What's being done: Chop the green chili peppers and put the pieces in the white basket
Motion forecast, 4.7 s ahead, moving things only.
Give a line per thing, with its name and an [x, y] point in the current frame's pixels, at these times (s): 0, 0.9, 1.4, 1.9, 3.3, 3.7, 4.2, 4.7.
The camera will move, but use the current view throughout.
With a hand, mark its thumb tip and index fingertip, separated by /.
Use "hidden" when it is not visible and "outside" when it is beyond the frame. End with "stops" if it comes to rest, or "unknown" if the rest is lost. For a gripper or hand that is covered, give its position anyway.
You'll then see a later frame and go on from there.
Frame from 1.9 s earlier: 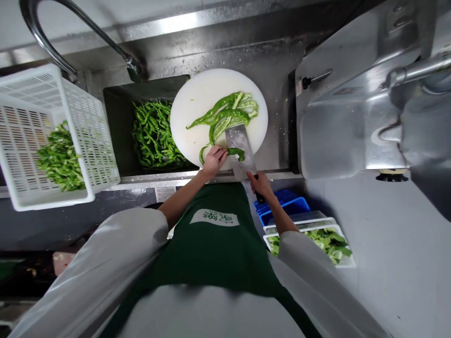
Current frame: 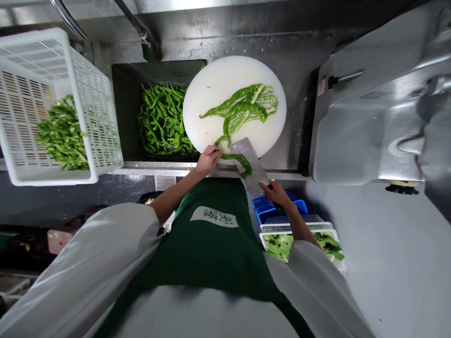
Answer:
steel cleaver with black handle: [249, 167] [243, 165] [236, 161] hidden [301, 183] [312, 180] [280, 110] [281, 96]
curved green chili pepper: [238, 158] [241, 149] [240, 150] [240, 148] [249, 172] [266, 160] hidden hidden
left hand: [221, 154]/[223, 155] [222, 152]/[221, 153] [217, 150]/[220, 152] [218, 150]/[220, 152] [243, 163]/[247, 163] [262, 160]/[264, 154] [251, 131]/[252, 91] [250, 120]/[239, 97]
right hand: [258, 183]/[266, 190] [248, 183]/[253, 194] [238, 179]/[244, 188] unknown

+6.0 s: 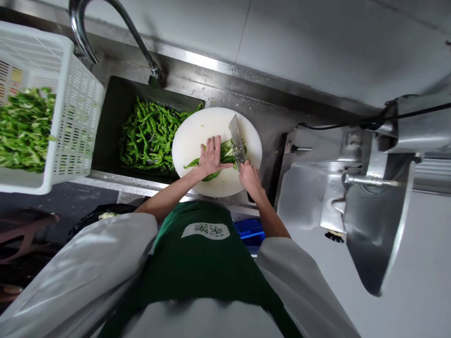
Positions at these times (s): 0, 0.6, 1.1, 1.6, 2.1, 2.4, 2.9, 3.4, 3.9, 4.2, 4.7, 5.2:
steel cleaver with black handle: [237, 143] [233, 145] [221, 144] [215, 146] [207, 149] [210, 148] [205, 153] [199, 159] [193, 162] [211, 158] [199, 159] [193, 162]
pile of cut green chili peppers: [223, 154] [219, 156] [218, 155] [218, 157] [218, 159] [215, 159] [212, 161] [213, 161] stops
left hand: [230, 162]/[220, 138] [226, 171]/[213, 147] [221, 169]/[210, 146] [217, 172]/[206, 151] [211, 180]/[202, 161] [209, 180]/[196, 163] [205, 179]/[192, 164] [201, 176]/[193, 163] [201, 177]/[191, 166] [206, 175]/[203, 161] [200, 178]/[201, 177] [194, 181]/[195, 179]
right hand: [241, 165]/[242, 165] [238, 167]/[239, 168] [231, 166]/[233, 167] [225, 169]/[227, 168] [220, 171]/[223, 171] [221, 171]/[225, 171] [218, 175]/[222, 174] [213, 178]/[217, 177] [209, 180]/[213, 179] [223, 176]/[227, 176] [215, 177]/[219, 175] [211, 180]/[215, 177]

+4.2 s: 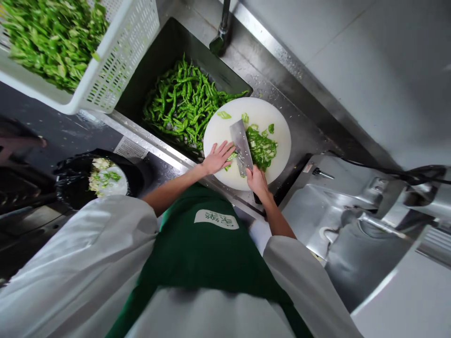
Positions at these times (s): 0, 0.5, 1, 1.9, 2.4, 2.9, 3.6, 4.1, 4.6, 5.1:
steel cleaver with black handle: [242, 148] [231, 144] [224, 145] [241, 142] [276, 144] [284, 168] [259, 163] [259, 168] [90, 67] [217, 131]
pile of cut green chili peppers: [259, 148] [259, 148] [259, 148] [250, 147] [257, 152] [252, 148] [262, 151] [263, 155] [36, 20] hidden
left hand: [232, 163]/[233, 148] [225, 162]/[225, 162] [218, 163]/[218, 162] [218, 161]/[219, 159] [252, 144]/[254, 121] [244, 167]/[247, 142] [257, 176]/[260, 161] [256, 177]/[262, 161] [96, 61]/[68, 28] [98, 57]/[109, 53]
right hand: [247, 169]/[249, 171] [240, 168]/[242, 167] [236, 169]/[238, 168] [250, 167]/[251, 168] [268, 171]/[272, 175] [284, 183]/[282, 189] [246, 181]/[243, 185] [240, 180]/[238, 186] [99, 101]/[103, 108] [202, 157]/[203, 164]

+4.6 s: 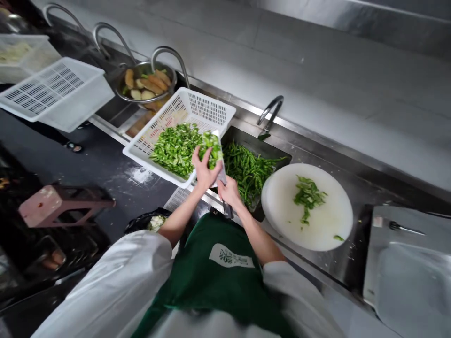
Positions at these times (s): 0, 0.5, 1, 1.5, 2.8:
steel cleaver with black handle: [218, 164] [299, 195] [344, 241] [354, 240] [255, 160]
small heap of chopped green chili: [309, 195] [309, 195] [329, 201] [341, 210] [262, 146]
left hand: [220, 160]/[212, 148] [219, 157]/[222, 154] [320, 190]/[318, 179] [306, 226]/[315, 204] [262, 160]/[258, 145]
right hand: [218, 181]/[220, 185] [290, 218]/[288, 224] [330, 260]/[326, 259] [348, 256]/[344, 263] [249, 181]/[252, 187]

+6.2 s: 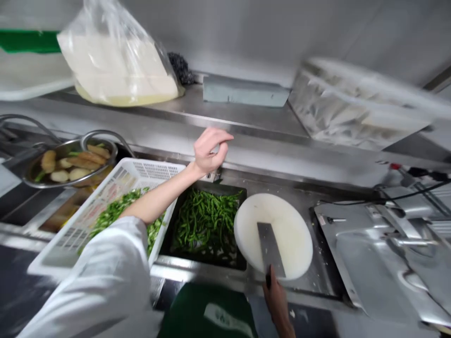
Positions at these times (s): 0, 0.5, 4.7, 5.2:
steel cleaver with black handle: [270, 250] [273, 254] [295, 244] [309, 245]
bunch of whole green chili peppers: hidden hidden [229, 196] [246, 216]
left hand: [223, 149]/[230, 147] [195, 224]/[179, 220] [244, 186]/[238, 193] unknown
right hand: [266, 282]/[270, 267] [271, 289]/[277, 274] [308, 278]/[298, 263] [315, 277]/[307, 261]

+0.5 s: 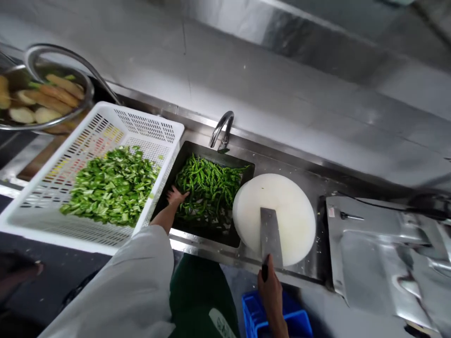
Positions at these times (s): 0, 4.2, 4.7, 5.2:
steel cleaver with black handle: [271, 238] [300, 236] [314, 240] [312, 234]
bunch of whole green chili peppers: hidden [235, 177] [250, 199] [261, 215]
left hand: [191, 194]/[174, 188] [260, 169]/[248, 176] unknown
right hand: [262, 271]/[270, 257] [305, 273]/[296, 253] [312, 272]/[306, 253] [310, 270]/[306, 248]

